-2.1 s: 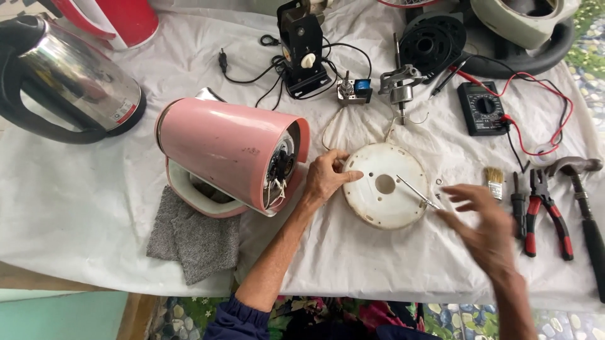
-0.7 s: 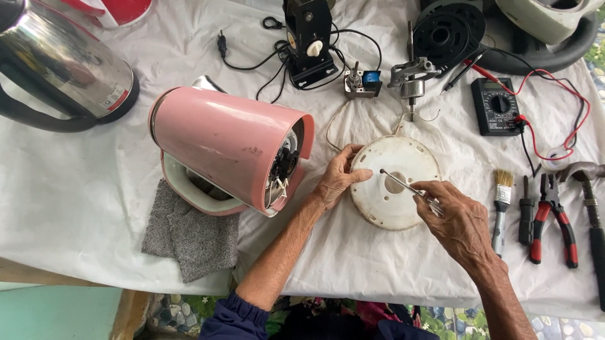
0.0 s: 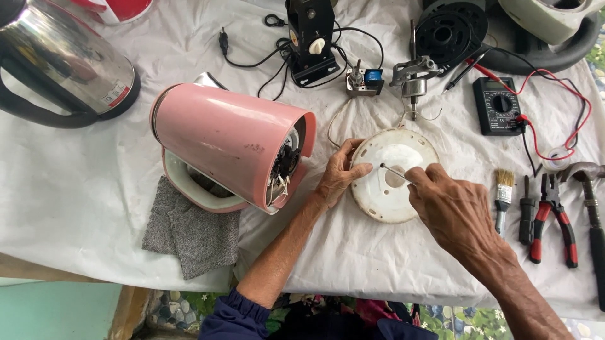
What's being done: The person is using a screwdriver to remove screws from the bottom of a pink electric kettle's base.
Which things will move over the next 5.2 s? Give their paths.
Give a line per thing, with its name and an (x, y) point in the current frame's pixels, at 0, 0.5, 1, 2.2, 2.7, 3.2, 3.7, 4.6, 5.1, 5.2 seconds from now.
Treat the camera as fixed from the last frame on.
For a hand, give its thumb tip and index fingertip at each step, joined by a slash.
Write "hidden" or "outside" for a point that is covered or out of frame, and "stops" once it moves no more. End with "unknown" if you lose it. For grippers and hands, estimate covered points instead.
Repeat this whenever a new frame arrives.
round white plastic kettle base cover: (395, 176) (391, 174) (391, 173) (388, 173) (389, 171) (390, 172) (388, 171) (395, 162) (402, 166) (402, 166)
slim metal screwdriver: (404, 176) (407, 171) (404, 171) (402, 172) (389, 168) (398, 172) (392, 169) (472, 155) (441, 210) (436, 213)
left hand: (371, 168)/(369, 143) (369, 165)/(365, 143) (368, 164)/(364, 142) (368, 165)/(360, 141) (369, 165)/(360, 141) (370, 165)/(362, 140) (368, 164)/(361, 138) (361, 159)/(359, 144) (338, 142)/(369, 135) (348, 147)/(369, 138)
right hand: (416, 186)/(418, 183) (408, 175)/(409, 170) (412, 177)/(405, 171) (407, 180)/(400, 175) (422, 183)/(402, 170) (402, 178)/(394, 188) (408, 182)/(413, 180) (444, 165)/(462, 147) (429, 206)/(431, 207) (428, 209)/(428, 206)

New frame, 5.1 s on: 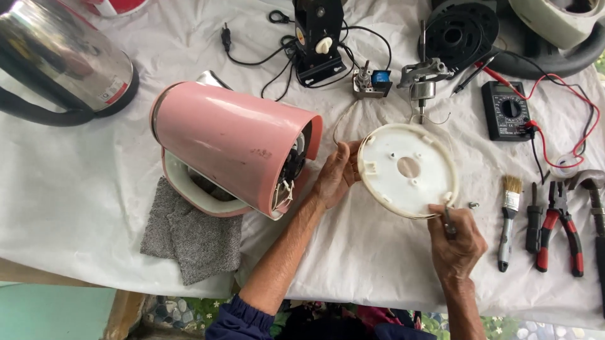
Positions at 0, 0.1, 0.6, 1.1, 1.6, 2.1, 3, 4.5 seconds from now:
round white plastic kettle base cover: (408, 170) (408, 170) (400, 167) (400, 166) (401, 167) (403, 166) (403, 175) (390, 164)
slim metal screwdriver: (447, 216) (442, 219) (421, 180) (418, 155) (404, 149) (393, 157) (481, 159) (403, 176)
left hand: (344, 146)/(375, 137) (354, 151)/(375, 141) (369, 158)/(368, 143) (371, 157)/(370, 143) (374, 159)/(372, 143) (375, 162)/(374, 145) (359, 162)/(370, 144) (369, 157)/(366, 143)
right hand: (434, 212)/(437, 212) (433, 214)/(433, 211) (429, 198)/(423, 174) (427, 179)/(417, 159) (394, 159)/(397, 155) (395, 163)/(397, 157) (456, 159)/(453, 158) (412, 183)/(404, 176)

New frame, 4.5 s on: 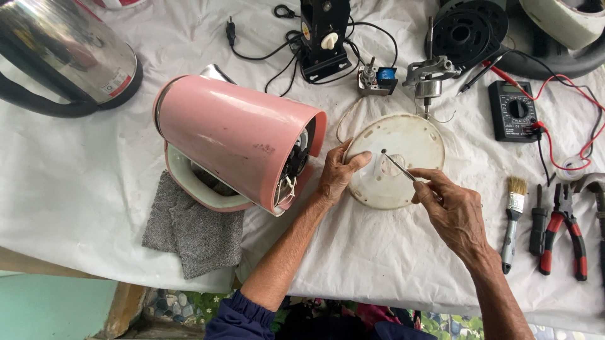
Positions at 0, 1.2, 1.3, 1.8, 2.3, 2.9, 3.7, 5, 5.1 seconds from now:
round white plastic kettle base cover: (395, 162) (392, 154) (392, 154) (395, 151) (391, 151) (388, 151) (390, 153) (395, 145) (395, 146)
slim metal screwdriver: (408, 175) (404, 169) (403, 169) (406, 158) (400, 152) (395, 146) (400, 159) (398, 163) (398, 165)
left hand: (374, 155)/(371, 141) (371, 151)/(367, 135) (371, 151)/(367, 135) (389, 165)/(375, 135) (391, 165)/(368, 134) (373, 162)/(366, 136) (374, 161)/(369, 136) (382, 162)/(370, 130) (383, 163)/(371, 131)
right hand: (417, 182)/(409, 175) (412, 175)/(404, 170) (413, 174)/(403, 169) (414, 163)/(405, 170) (405, 159)/(407, 164) (420, 156)/(426, 156) (407, 163)/(391, 169) (406, 175)/(393, 170) (402, 177)/(389, 170)

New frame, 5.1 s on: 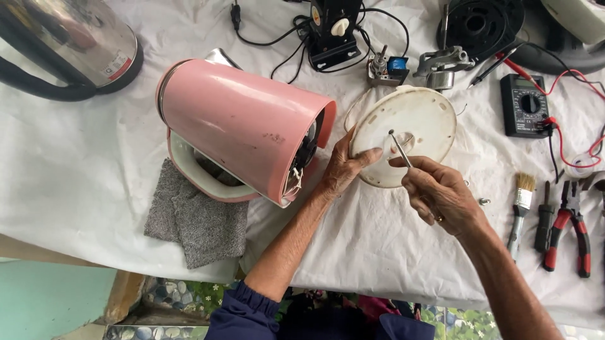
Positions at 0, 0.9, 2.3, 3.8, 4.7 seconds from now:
round white plastic kettle base cover: (403, 138) (398, 137) (397, 138) (390, 140) (395, 138)
slim metal screwdriver: (406, 158) (412, 149) (408, 153) (399, 137) (408, 151)
left hand: (389, 155)/(378, 122) (381, 145)/(377, 128) (379, 146)/(374, 124) stops
right hand: (410, 170)/(396, 163) (418, 161)/(405, 155) (408, 163)/(405, 151) (417, 148)/(416, 142) (414, 165)/(407, 146)

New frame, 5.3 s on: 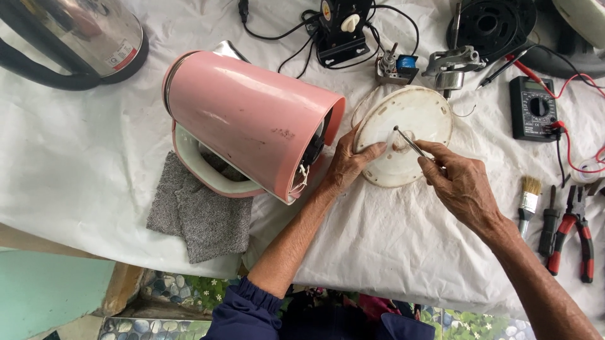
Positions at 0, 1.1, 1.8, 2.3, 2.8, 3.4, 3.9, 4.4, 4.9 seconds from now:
round white plastic kettle base cover: (404, 137) (397, 139) (402, 138) (406, 138) (409, 141) (405, 140) (409, 147) (419, 158) (409, 148)
slim metal screwdriver: (417, 149) (409, 136) (417, 141) (420, 146) (419, 148) (415, 144) (436, 160) (482, 178) (434, 171)
left hand: (386, 145)/(385, 126) (382, 146)/(381, 122) (384, 147)/(383, 140) (386, 148)/(380, 149) (390, 151)/(389, 138) (387, 151)/(388, 137) (386, 153)/(390, 137) (395, 161)/(390, 148) (394, 152)/(391, 144)
right hand: (423, 161)/(417, 142) (434, 147)/(425, 130) (427, 148)/(410, 152) (430, 156)/(419, 147) (426, 155)/(410, 166) (435, 160)/(437, 168) (436, 177)/(438, 158) (470, 189)/(467, 178) (432, 188)/(441, 167)

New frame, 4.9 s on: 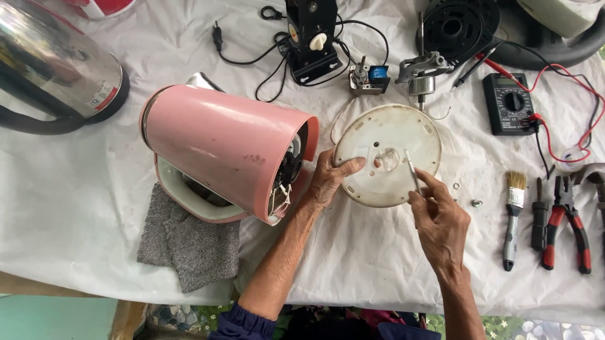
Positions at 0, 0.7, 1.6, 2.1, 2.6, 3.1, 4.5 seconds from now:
slim metal screwdriver: (415, 177) (397, 174) (396, 169) (399, 168) (399, 167) (399, 161) (396, 154)
left hand: (373, 161)/(370, 154) (371, 159)/(365, 152) (372, 160)/(365, 150) (371, 158)/(363, 148) (371, 157)/(363, 147) (369, 159)/(359, 140) (362, 160)/(359, 137)
right hand: (415, 193)/(421, 171) (396, 183)/(398, 166) (396, 179)/(395, 163) (397, 176)/(393, 161) (399, 175)/(395, 161) (404, 170)/(399, 156) (404, 163)/(397, 152)

